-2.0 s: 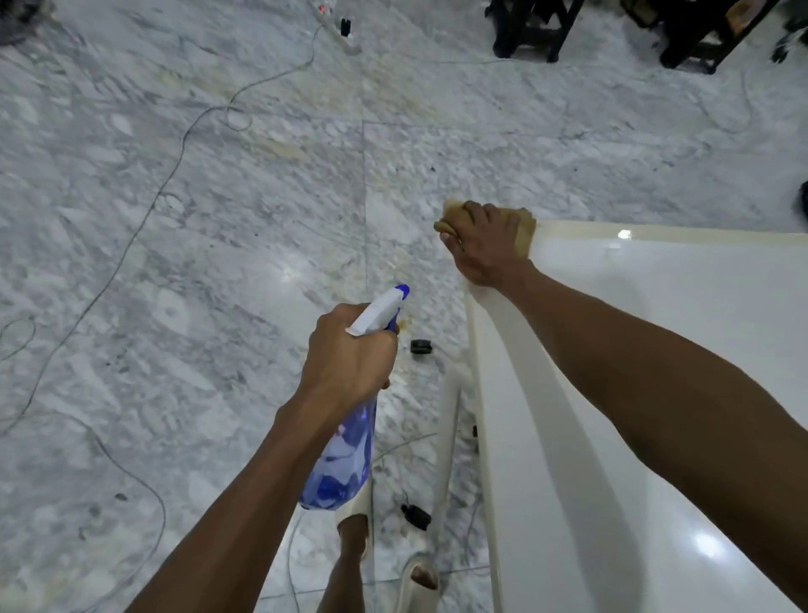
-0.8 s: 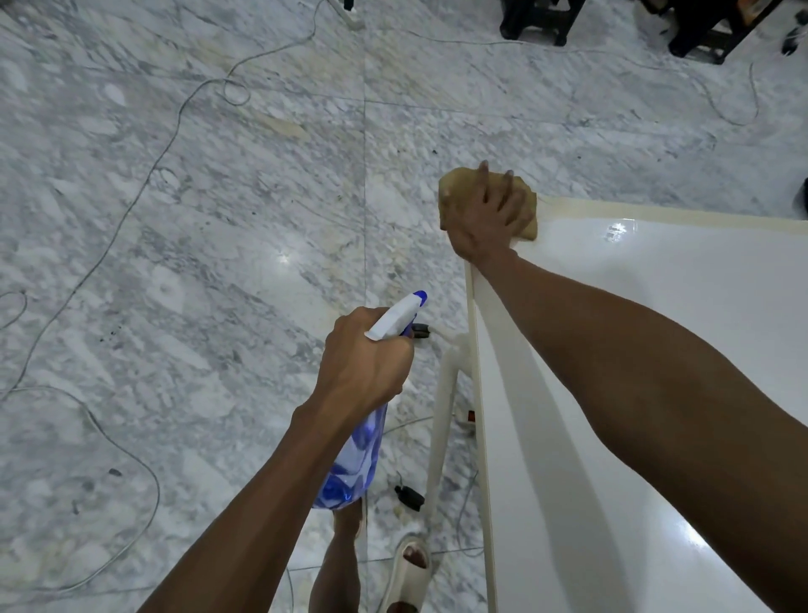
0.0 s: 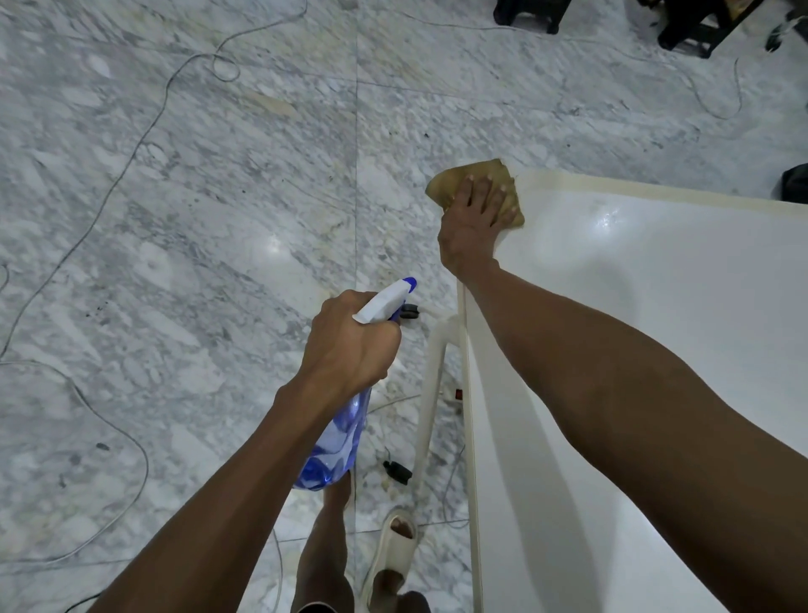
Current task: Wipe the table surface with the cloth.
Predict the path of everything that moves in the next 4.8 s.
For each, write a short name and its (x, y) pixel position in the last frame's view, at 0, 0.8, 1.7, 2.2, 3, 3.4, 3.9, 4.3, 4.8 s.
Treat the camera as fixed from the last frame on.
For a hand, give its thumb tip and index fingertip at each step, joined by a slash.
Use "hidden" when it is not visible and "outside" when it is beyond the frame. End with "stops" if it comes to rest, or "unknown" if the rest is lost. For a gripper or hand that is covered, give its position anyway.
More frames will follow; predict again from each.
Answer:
blue spray bottle with white trigger head: (347, 407) outside outside outside outside outside outside outside outside
tan folded cloth: (476, 193) (486, 363) outside outside outside outside outside outside outside
left hand: (380, 325)/(380, 331) (406, 572)/(404, 561) outside outside outside outside outside outside outside
right hand: (453, 218)/(474, 181) (452, 394)/(485, 348) outside outside outside outside/(726, 588) outside outside outside

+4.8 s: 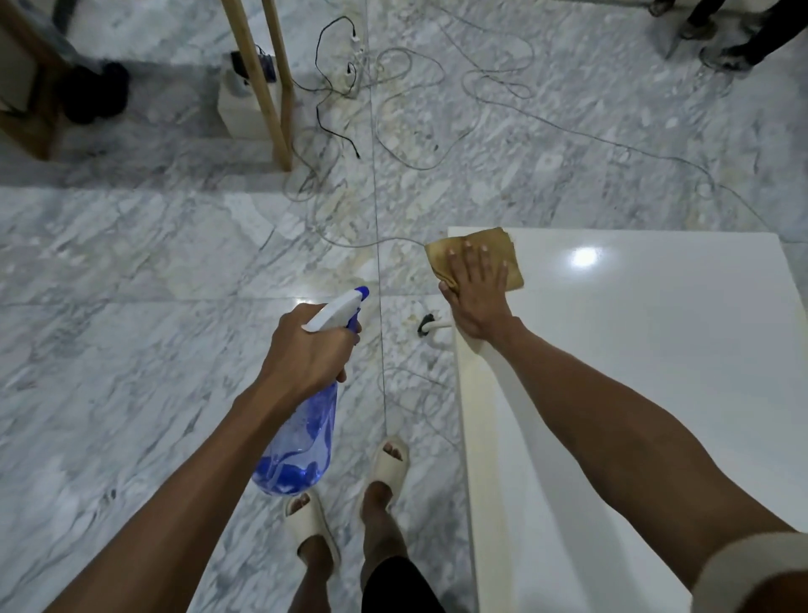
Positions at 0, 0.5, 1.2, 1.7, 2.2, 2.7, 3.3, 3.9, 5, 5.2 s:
blue spray bottle with white trigger head: (313, 407) (294, 502) outside outside outside outside hidden hidden (304, 593) (350, 440)
tan folded cloth: (475, 262) (483, 355) (506, 584) outside outside outside outside outside (442, 406) (463, 331)
left hand: (347, 334)/(352, 341) (340, 435)/(353, 425) outside outside outside outside unknown
right hand: (442, 280)/(454, 262) (450, 379)/(464, 346) outside/(483, 560) outside outside outside outside outside (506, 376)/(459, 372) (499, 289)/(465, 297)

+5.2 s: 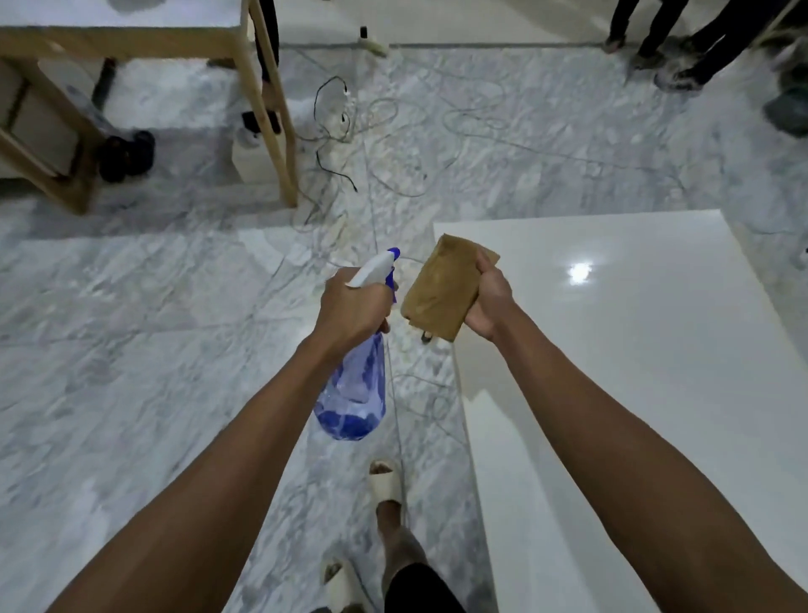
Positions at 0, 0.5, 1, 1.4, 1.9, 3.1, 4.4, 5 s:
blue spray bottle with white trigger head: (360, 356) (360, 335) (345, 360) (346, 369) (342, 389) (358, 578) outside outside
tan folded cloth: (446, 287) (445, 230) (439, 227) (445, 230) (448, 245) (474, 375) outside outside
left hand: (379, 297)/(398, 290) (370, 293)/(381, 293) (355, 316)/(366, 313) (357, 327)/(369, 324) (355, 342)/(365, 341) (381, 512)/(391, 521) outside outside
right hand: (470, 249)/(445, 259) (415, 247)/(419, 225) (408, 248)/(425, 217) (423, 247)/(429, 229) (419, 269)/(434, 246) (457, 395)/(457, 363) outside outside

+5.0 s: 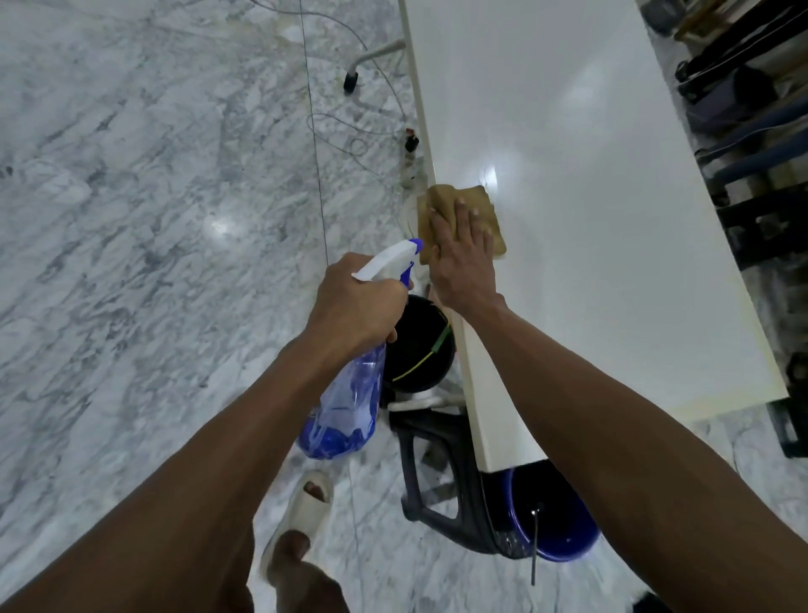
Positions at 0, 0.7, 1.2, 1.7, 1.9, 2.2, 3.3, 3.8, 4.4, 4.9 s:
blue spray bottle with white trigger head: (356, 369) outside outside outside outside outside outside (758, 362) (737, 371) (606, 376)
tan folded cloth: (460, 224) (491, 389) (498, 441) (593, 531) outside outside outside (767, 373) (734, 381) (642, 408)
left hand: (390, 296)/(399, 300) (410, 533)/(423, 527) outside outside outside outside outside (800, 352)/(805, 365) (789, 362)/(784, 370) (681, 373)/(671, 384)
right hand: (438, 254)/(439, 216) (468, 422)/(467, 374) (486, 482)/(478, 435) (549, 576)/(626, 515) outside/(732, 574) outside outside (745, 351)/(763, 352) (724, 357)/(711, 357) (610, 377)/(648, 378)

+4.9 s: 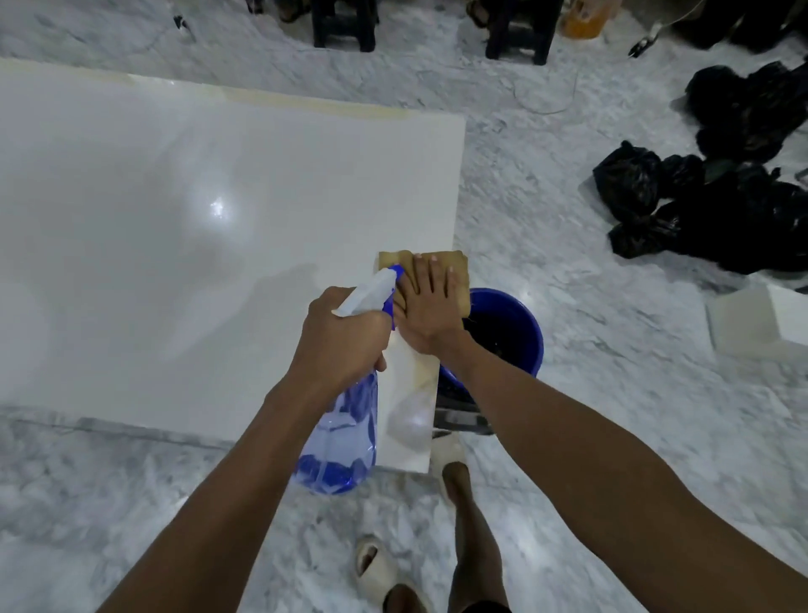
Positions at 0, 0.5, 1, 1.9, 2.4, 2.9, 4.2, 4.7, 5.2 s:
blue spray bottle with white trigger head: (350, 398) (296, 548) outside (494, 260) (462, 184) (445, 170) (423, 299) (416, 397) (420, 506)
tan folded cloth: (425, 281) (408, 400) (390, 515) (540, 177) (497, 97) (447, 123) (444, 223) (429, 289) (416, 357)
left hand: (369, 324)/(378, 330) (325, 459)/(340, 451) (369, 575)/(393, 570) (532, 180)/(530, 200) (470, 131)/(483, 133) (455, 128)/(468, 123) (453, 242)/(445, 243) (449, 335)/(429, 330) (430, 426)/(443, 428)
right hand: (392, 299)/(403, 262) (369, 432)/(380, 388) (402, 540)/(401, 512) (586, 141)/(536, 157) (493, 100)/(483, 102) (428, 134)/(428, 137) (397, 257)/(413, 225) (386, 331)/(397, 294) (389, 391)/(384, 365)

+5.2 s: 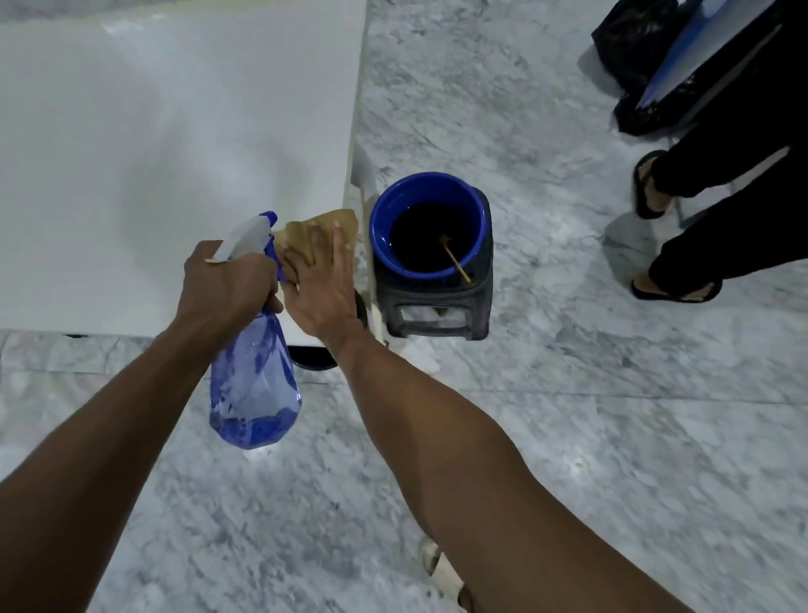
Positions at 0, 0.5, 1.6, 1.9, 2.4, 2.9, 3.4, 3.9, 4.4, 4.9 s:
blue spray bottle with white trigger head: (256, 344) (249, 469) (472, 268) outside outside outside outside outside outside outside
tan folded cloth: (316, 240) (312, 310) (544, 124) outside outside outside outside outside outside outside
left hand: (264, 274)/(271, 272) (256, 399)/(252, 391) (523, 134)/(528, 159) outside outside outside outside outside outside outside
right hand: (285, 272)/(287, 252) (275, 349)/(278, 323) (594, 38)/(526, 96) outside outside outside outside outside outside outside

